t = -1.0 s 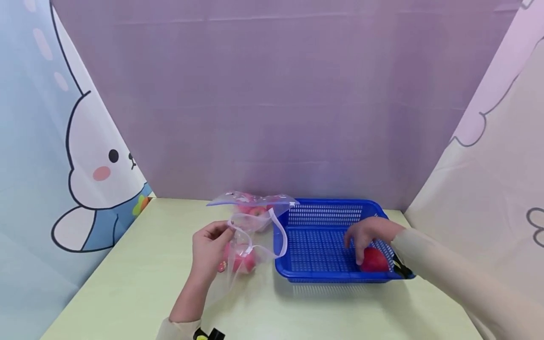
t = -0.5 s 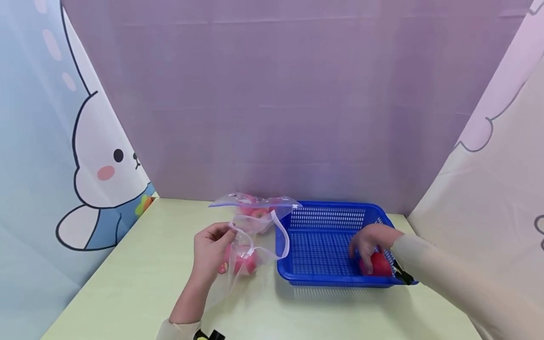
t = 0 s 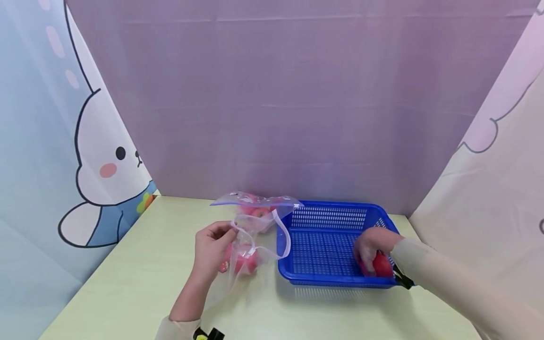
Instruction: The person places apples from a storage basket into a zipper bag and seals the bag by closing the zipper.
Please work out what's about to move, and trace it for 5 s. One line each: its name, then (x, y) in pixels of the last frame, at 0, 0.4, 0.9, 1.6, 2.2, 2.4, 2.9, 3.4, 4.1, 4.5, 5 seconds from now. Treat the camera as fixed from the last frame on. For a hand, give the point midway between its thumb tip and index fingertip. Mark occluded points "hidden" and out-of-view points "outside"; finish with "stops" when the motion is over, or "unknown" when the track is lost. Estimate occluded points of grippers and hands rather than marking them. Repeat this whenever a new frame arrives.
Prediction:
red apple: (378, 265) (365, 260) (340, 241) (314, 225) (288, 232) (283, 234) (278, 232) (275, 234) (262, 253) stops
left hand: (234, 228) (234, 229) (235, 231) (236, 233) (237, 235) (238, 235) (239, 235) (239, 236) (235, 236) (230, 241) (241, 277)
right hand: (366, 269) (355, 260) (332, 244) (309, 223) (283, 229) (278, 231) (273, 231) (274, 231) (280, 236) stops

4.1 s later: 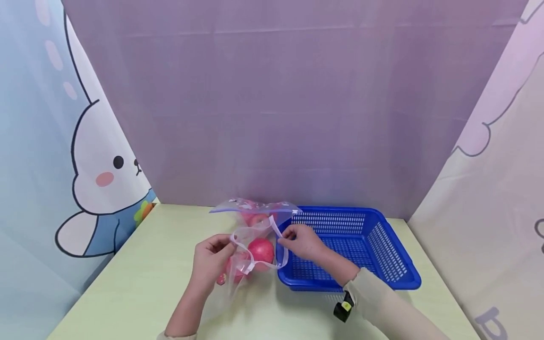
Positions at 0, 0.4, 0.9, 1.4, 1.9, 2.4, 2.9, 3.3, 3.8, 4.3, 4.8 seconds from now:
red apple: (261, 253) (261, 253) (261, 253) (261, 253) (246, 265) (249, 259) (247, 260) (251, 255) (253, 270) (263, 275) (262, 277)
clear zipper bag with pink seal: (249, 255) (249, 256) (243, 255) (247, 256) (242, 257) (235, 259) (232, 257) (233, 250) (230, 257) (237, 263) (245, 265)
left hand: (234, 242) (229, 247) (240, 283) (238, 275) (217, 262) (193, 241) (190, 235) (178, 229) (167, 229) (175, 228) (187, 230)
right hand: (279, 241) (278, 242) (277, 243) (277, 245) (268, 256) (272, 252) (272, 249) (278, 241) (275, 230) (285, 231) (298, 231)

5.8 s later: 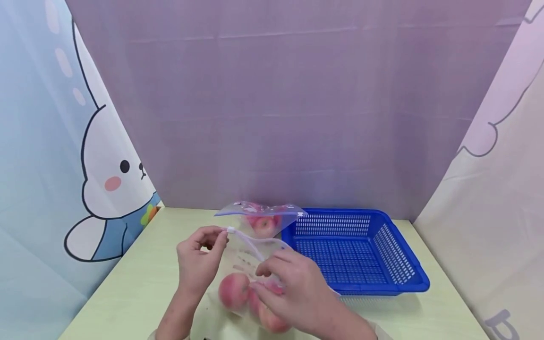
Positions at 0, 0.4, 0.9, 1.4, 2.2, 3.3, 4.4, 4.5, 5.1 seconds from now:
clear zipper bag with pink seal: (253, 276) (266, 287) (269, 287) (270, 287) (271, 286) (266, 281) (254, 274) (254, 273) (252, 270)
left hand: (223, 234) (243, 238) (250, 241) (251, 239) (251, 240) (231, 234) (203, 229) (203, 229) (197, 228)
right hand: (253, 281) (259, 245) (254, 240) (253, 241) (259, 245) (272, 254) (270, 253) (271, 253) (278, 254)

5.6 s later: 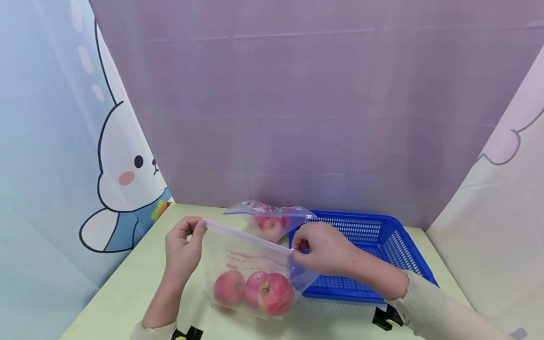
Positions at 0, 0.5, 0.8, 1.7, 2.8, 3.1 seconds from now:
red apple: (275, 294) (275, 294) (275, 294) (275, 294) (270, 260) (275, 246)
clear zipper bag with pink seal: (255, 268) (255, 269) (255, 269) (252, 267) (246, 246) (249, 237)
left hand: (202, 224) (201, 223) (198, 222) (197, 222) (190, 220) (196, 214)
right hand: (293, 256) (303, 259) (307, 259) (308, 254) (285, 214) (284, 199)

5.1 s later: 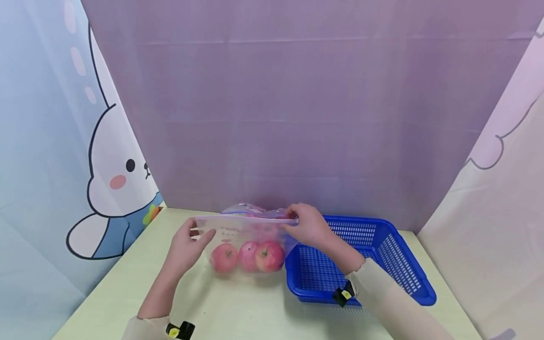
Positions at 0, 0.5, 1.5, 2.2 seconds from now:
red apple: (269, 256) (263, 258) (260, 248) (260, 260)
clear zipper bag with pink seal: (246, 246) (244, 246) (241, 235) (243, 255)
left hand: (207, 225) (207, 230) (207, 223) (203, 243)
right hand: (281, 223) (287, 231) (287, 221) (291, 247)

